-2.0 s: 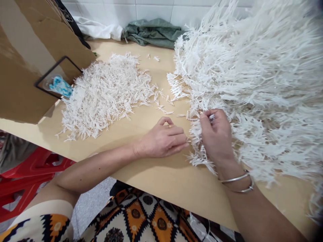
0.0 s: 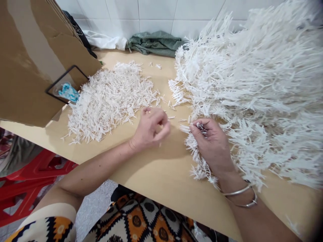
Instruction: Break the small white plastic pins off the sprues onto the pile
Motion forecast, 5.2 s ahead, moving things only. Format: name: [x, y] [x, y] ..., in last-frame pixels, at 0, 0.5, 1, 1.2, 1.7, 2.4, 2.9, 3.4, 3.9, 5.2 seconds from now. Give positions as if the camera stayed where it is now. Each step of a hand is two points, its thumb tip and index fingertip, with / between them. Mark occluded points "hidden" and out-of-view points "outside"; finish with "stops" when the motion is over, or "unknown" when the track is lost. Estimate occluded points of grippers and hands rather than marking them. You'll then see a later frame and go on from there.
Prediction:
white plastic sprue with pins: [197, 147] [194, 151] [192, 151] [192, 151] [195, 148] [192, 149] [192, 151] [198, 147] [190, 144] [188, 139]
left hand: [168, 123]/[163, 127] [183, 133]/[179, 131] [182, 134]/[177, 135] [182, 136]/[176, 138] [170, 126]/[166, 129] [180, 131]/[176, 132] [183, 136]/[177, 137] [159, 111]/[154, 111] [179, 127]/[175, 130] [184, 131]/[181, 125]
right hand: [191, 127]/[193, 126] [184, 132]/[185, 131] [184, 132]/[184, 131] [183, 132]/[184, 132] [191, 127]/[193, 126] [186, 130]/[188, 127] [186, 130]/[187, 131] [192, 125]/[195, 124] [200, 128]/[192, 120] [183, 135]/[187, 128]

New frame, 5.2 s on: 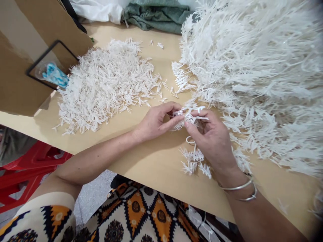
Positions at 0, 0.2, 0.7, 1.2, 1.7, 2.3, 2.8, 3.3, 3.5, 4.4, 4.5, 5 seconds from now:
white plastic sprue with pins: [191, 128] [190, 128] [192, 130] [194, 132] [192, 134] [194, 132] [202, 128] [197, 131] [194, 130] [197, 129] [196, 129] [194, 129]
left hand: [187, 119]/[183, 113] [183, 111]/[178, 111] [189, 117]/[176, 117] [183, 112]/[176, 117] [159, 88]/[156, 82] [190, 123]/[180, 123] [194, 136]/[184, 134] [185, 118]/[181, 115] [185, 118]/[176, 119] [160, 92]/[154, 86] [166, 98]/[163, 90] [183, 116]/[177, 116]
right hand: [185, 123]/[190, 116] [194, 121]/[196, 120] [193, 117]/[193, 114] [185, 123]/[185, 125] [185, 119]/[186, 120] [187, 120]/[188, 121] [193, 114]/[194, 114] [189, 118]/[190, 116] [185, 120]/[193, 111] [193, 115]/[194, 114] [191, 116]/[193, 114] [190, 117]/[197, 114]

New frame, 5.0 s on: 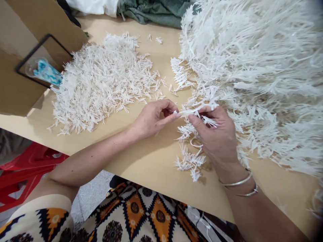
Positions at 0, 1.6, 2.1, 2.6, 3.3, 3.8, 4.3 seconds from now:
left hand: [182, 116]/[175, 116] [145, 85]/[146, 88] [172, 104]/[173, 102] [181, 120]/[176, 120] [189, 140]/[182, 141] [162, 95]/[164, 94] [182, 110]/[175, 113]
right hand: [189, 117]/[196, 113] [182, 121]/[181, 122] [189, 115]/[189, 113] [189, 115]/[189, 114] [193, 110]/[195, 112] [192, 115]/[203, 110] [186, 118]/[191, 117]

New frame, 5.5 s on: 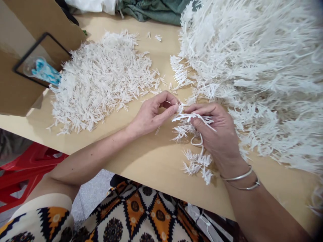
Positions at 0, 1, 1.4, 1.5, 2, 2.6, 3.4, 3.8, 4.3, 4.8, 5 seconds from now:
left hand: [179, 107]/[175, 109] [183, 110]/[180, 102] [187, 113]/[181, 106] [187, 111]/[181, 104] [188, 119]/[182, 116] [186, 118]/[175, 122] [148, 82]/[138, 91] [182, 110]/[172, 108] [179, 114]/[174, 116] [172, 108]/[166, 115] [142, 88]/[138, 92]
right hand: [189, 118]/[194, 115] [192, 119]/[198, 118] [184, 116]/[186, 114] [185, 116]/[185, 114] [182, 118]/[184, 119] [186, 118]/[184, 117] [194, 109]/[193, 109] [189, 113]/[189, 112] [184, 117]/[183, 117] [198, 108]/[198, 109] [198, 113]/[202, 106]

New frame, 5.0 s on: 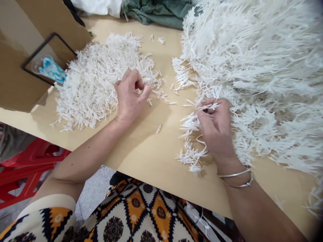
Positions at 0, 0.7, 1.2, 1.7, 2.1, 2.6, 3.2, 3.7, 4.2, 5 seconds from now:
white plastic sprue with pins: [194, 129] [190, 126] [181, 124] [179, 125] [188, 120] [186, 122] [184, 126] [181, 130] [182, 124] [188, 126]
left hand: [145, 87]/[141, 91] [181, 108]/[181, 107] [174, 95]/[172, 92] [176, 97]/[172, 92] [184, 110]/[178, 93] [189, 121]/[184, 102] [186, 114]/[182, 115] [191, 121]/[176, 123] [156, 80]/[150, 74] [168, 89]/[158, 89]
right hand: [199, 113]/[202, 105] [205, 111]/[208, 98] [186, 118]/[183, 110] [183, 123]/[188, 119] [189, 116]/[195, 110] [187, 117]/[187, 111] [185, 117]/[185, 118] [185, 115]/[186, 117] [190, 113]/[191, 113] [197, 108]/[199, 109]

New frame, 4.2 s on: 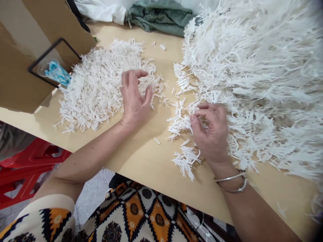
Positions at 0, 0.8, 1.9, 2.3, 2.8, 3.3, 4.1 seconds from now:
white plastic sprue with pins: [183, 128] [189, 130] [186, 135] [186, 135] [189, 136] [190, 128] [187, 126]
left hand: [159, 85]/[153, 79] [170, 94]/[160, 94] [187, 116]/[180, 117] [185, 118]/[179, 119] [189, 126]/[183, 128] [162, 89]/[156, 79] [186, 117]/[180, 112]
right hand: [191, 118]/[192, 117] [198, 113]/[200, 114] [191, 119]/[192, 118] [189, 120]/[190, 117] [195, 116]/[197, 116] [202, 113]/[206, 109] [195, 118]/[210, 103]

